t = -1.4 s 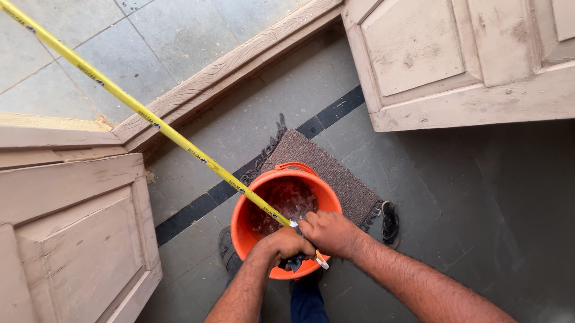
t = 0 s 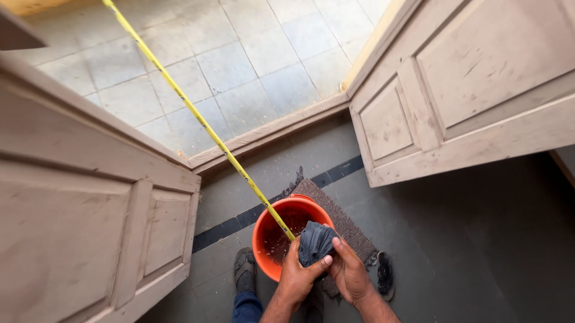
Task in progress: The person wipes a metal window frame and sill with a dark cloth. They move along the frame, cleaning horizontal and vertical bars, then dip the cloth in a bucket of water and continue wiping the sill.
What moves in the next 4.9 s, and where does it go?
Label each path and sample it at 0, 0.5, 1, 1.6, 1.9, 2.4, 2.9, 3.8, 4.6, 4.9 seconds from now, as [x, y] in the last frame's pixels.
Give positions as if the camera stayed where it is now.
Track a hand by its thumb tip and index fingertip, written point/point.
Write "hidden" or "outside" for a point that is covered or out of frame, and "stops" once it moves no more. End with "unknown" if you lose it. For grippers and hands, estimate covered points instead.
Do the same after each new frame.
dark grey cloth: [316, 243] [302, 322] outside outside hidden outside outside hidden hidden hidden
left hand: [328, 257]/[309, 235] outside/[300, 312] outside outside outside unknown
right hand: [333, 246]/[323, 232] outside/[300, 289] outside outside unknown

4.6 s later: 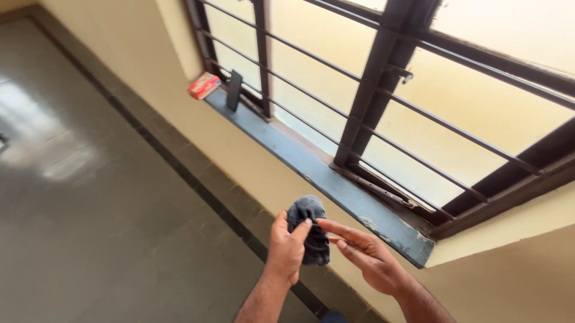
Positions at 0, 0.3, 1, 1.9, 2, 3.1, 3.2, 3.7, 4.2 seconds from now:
dark grey cloth: [309, 229] [346, 200] [391, 212] [365, 187] [356, 183] [398, 237] [405, 228] [372, 221] [345, 167]
brown perforated window stay arm: [376, 188] [376, 188] [376, 188] [377, 179] [378, 180] [373, 204] [373, 203] [366, 213] [376, 220]
left hand: [310, 218]/[309, 211] [339, 193]/[340, 182] [346, 186]/[351, 171] [350, 176]/[345, 170] [351, 175]/[346, 170] [351, 195]/[337, 192] [349, 191]/[336, 190] [335, 202]/[324, 207] [284, 195]/[281, 199]
right hand: [338, 240]/[325, 220] [350, 224]/[368, 185] [385, 224]/[395, 204] [358, 193]/[371, 186] [344, 185]/[356, 179] [400, 238]/[412, 222] [404, 233]/[419, 219] [382, 214]/[384, 210] [327, 169]/[349, 165]

